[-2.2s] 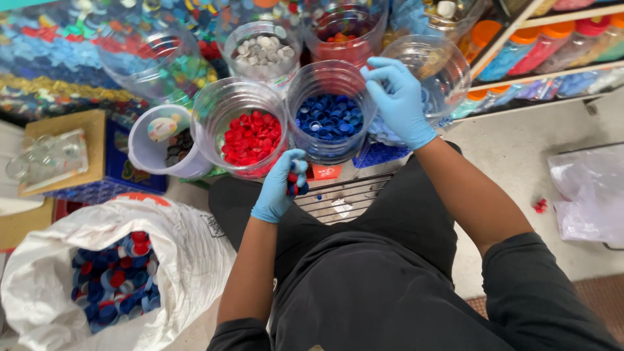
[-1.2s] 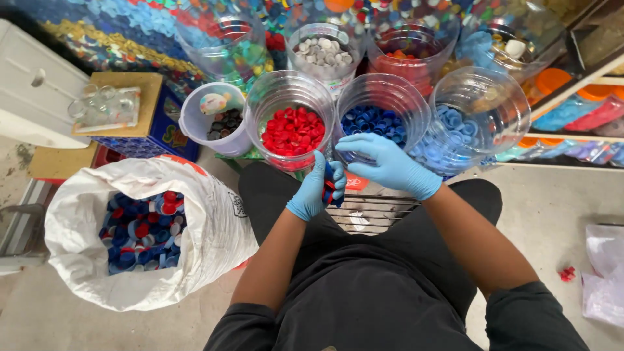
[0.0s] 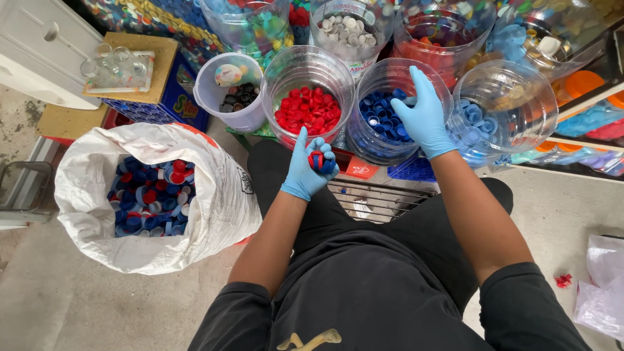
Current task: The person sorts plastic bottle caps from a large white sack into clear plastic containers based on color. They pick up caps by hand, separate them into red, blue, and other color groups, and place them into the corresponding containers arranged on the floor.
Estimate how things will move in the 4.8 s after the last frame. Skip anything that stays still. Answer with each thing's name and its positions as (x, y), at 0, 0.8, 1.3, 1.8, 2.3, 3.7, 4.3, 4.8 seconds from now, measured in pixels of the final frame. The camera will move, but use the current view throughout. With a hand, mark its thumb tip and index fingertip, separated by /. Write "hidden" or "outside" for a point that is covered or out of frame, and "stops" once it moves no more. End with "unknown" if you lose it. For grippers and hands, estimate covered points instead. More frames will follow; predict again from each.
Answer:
first handful of mixed bottle caps: (321, 162) (329, 167) (325, 165) (319, 166) (322, 170) (320, 165) (327, 173) (329, 168)
left hand: (305, 127)/(321, 143) (322, 123)/(337, 136) (315, 132)/(333, 143) (308, 134)/(326, 144) (301, 131)/(324, 138) (301, 131)/(324, 147) (324, 136)/(332, 148) (340, 158)/(336, 139)
right hand: (395, 100)/(410, 69) (327, 153)/(324, 149) (330, 102)/(331, 98) (323, 52)/(321, 47) (304, 168)/(303, 153) (316, 146)/(306, 141) (401, 62)/(395, 54) (411, 72)/(406, 57)

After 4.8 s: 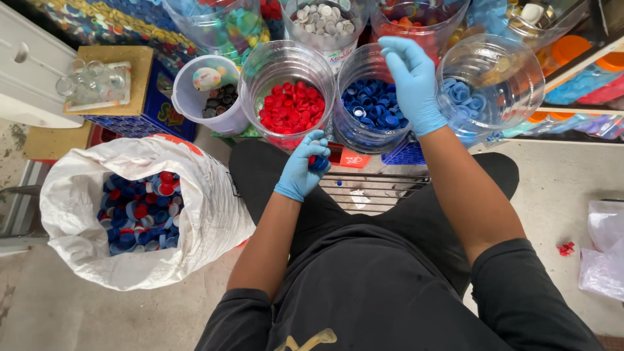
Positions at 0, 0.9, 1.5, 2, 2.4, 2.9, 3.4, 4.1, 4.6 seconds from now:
first handful of mixed bottle caps: (318, 162) (312, 152) (313, 147) (315, 149) (316, 147) (321, 149) hidden hidden hidden
pale gray bottle cap: hidden hidden (315, 141) (317, 140) (318, 139) (324, 143) (319, 144) (312, 145) (314, 34)
left hand: (327, 150)/(322, 131) (320, 140)/(317, 125) (318, 140)/(316, 124) (316, 137)/(323, 120) (311, 129)/(324, 125) (308, 123)/(329, 122) (305, 124)/(326, 121) (305, 141)/(317, 121) (321, 35)/(319, 20)
right hand: (389, 54)/(382, 38) (336, 137)/(327, 132) (381, 88)/(382, 55) (314, 157)/(307, 139) (325, 144)/(318, 123) (347, 117)/(349, 101) (313, 147)/(307, 140) (336, 113)/(325, 89) (362, 172)/(353, 166)

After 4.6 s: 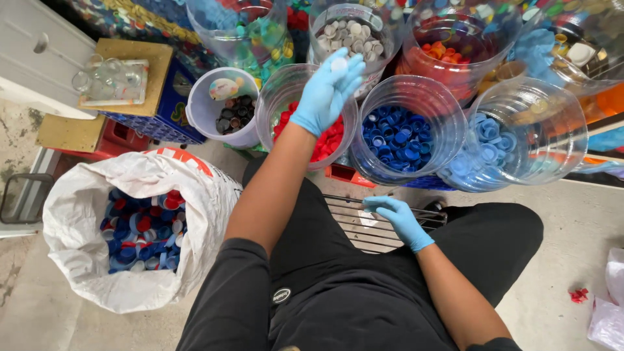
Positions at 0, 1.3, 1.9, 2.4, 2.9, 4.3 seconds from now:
second handful of mixed bottle caps: hidden hidden hidden (123, 215) (121, 217) (383, 109)
left hand: (346, 70)/(345, 51) (208, 204)/(185, 192) (188, 201)/(178, 198) (136, 209)/(130, 209) (121, 203)/(122, 203) (398, 87)/(395, 89)
right hand: (374, 211)/(365, 202) (362, 210)/(357, 201) (361, 209)/(356, 201) (360, 213)/(357, 202) (358, 213)/(356, 203) (357, 217)/(352, 201)

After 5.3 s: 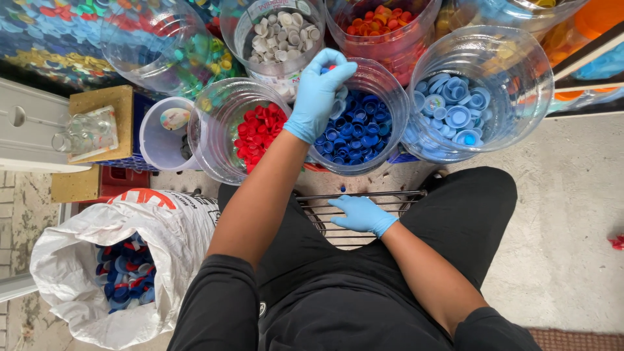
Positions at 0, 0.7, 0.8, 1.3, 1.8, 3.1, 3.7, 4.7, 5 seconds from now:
second handful of mixed bottle caps: (335, 93) (480, 38) (479, 41) (396, 62) (318, 128) (338, 205) stops
orange bottle cap: hidden hidden hidden (397, 75) (324, 137) (430, 127) (390, 119) hidden hidden
left hand: (357, 64)/(342, 68) outside/(492, 11) outside/(490, 10) (413, 31)/(403, 28) (317, 103)/(322, 105) (342, 186)/(342, 186) (343, 188)/(344, 186) (337, 184)/(343, 183) (337, 186)/(346, 178)
right hand: (332, 219)/(328, 201) (334, 217)/(327, 201) (334, 217)/(327, 201) (334, 218)/(329, 202) (334, 204)/(328, 192) (404, 128)/(423, 108) (382, 121)/(393, 105) (429, 129)/(425, 113) (340, 199)/(330, 183)

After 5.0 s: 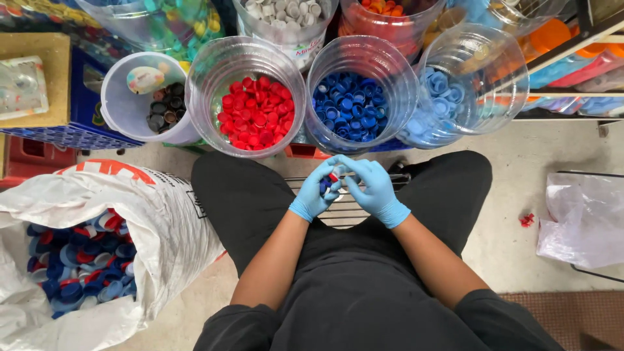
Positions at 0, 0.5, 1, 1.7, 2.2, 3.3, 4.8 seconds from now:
whitish bottle cap: (338, 171) (339, 167) (352, 170) (389, 177) hidden hidden hidden
left hand: (333, 163)/(341, 156) (336, 170)/(345, 151) (342, 177)/(351, 162) (335, 172)/(341, 169) (336, 172)/(339, 167) (338, 163)/(347, 156) (346, 174)/(350, 162)
right hand: (348, 172)/(343, 155) (345, 175)/(340, 156) (345, 179)/(344, 173) (386, 177)/(392, 179) (401, 38)/(412, 0) (338, 181)/(337, 170) (346, 185)/(342, 173)

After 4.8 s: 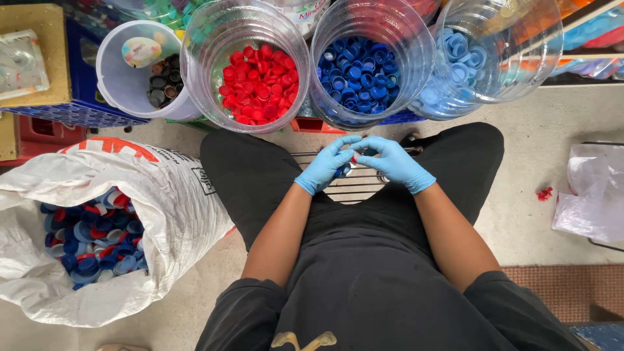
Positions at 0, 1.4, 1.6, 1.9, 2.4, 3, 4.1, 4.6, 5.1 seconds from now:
second handful of mixed bottle caps: (344, 168) (341, 169) (339, 167) (340, 161) (340, 167) (330, 156) (332, 170) (331, 167) (337, 168)
red bottle cap: (355, 157) (353, 156) (351, 154) (352, 145) (357, 151) (319, 239) (328, 202) hidden hidden
left hand: (354, 150)/(359, 138) (348, 147)/(356, 144) (345, 143)/(356, 141) (344, 138)/(354, 131) (349, 143)/(357, 132) (335, 133)/(344, 137) (335, 154)/(341, 157) (334, 148)/(338, 153) (341, 144)/(343, 150)
right hand: (354, 162)/(350, 149) (583, 24)/outside outside (367, 124)/(360, 105) (348, 160)/(343, 138) (331, 111)/(324, 80) (333, 202)/(336, 196) (319, 134)/(315, 104) (337, 179)/(332, 162)

